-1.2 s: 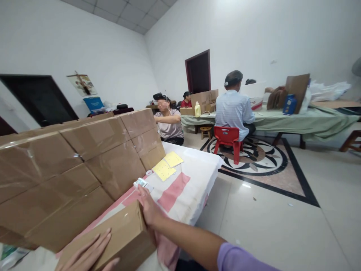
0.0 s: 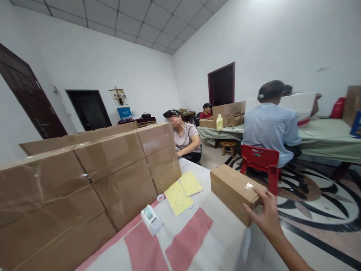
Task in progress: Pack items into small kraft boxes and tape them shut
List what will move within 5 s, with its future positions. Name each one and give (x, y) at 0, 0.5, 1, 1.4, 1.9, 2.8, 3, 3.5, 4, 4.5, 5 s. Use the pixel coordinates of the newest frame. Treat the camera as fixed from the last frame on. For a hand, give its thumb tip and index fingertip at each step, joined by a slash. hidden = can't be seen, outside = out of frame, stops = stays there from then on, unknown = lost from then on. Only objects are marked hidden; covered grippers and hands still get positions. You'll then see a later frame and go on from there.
closed kraft box with tape: (237, 192) (190, 160) stops
right hand: (245, 203)/(254, 190) (194, 164)/(199, 157) unknown

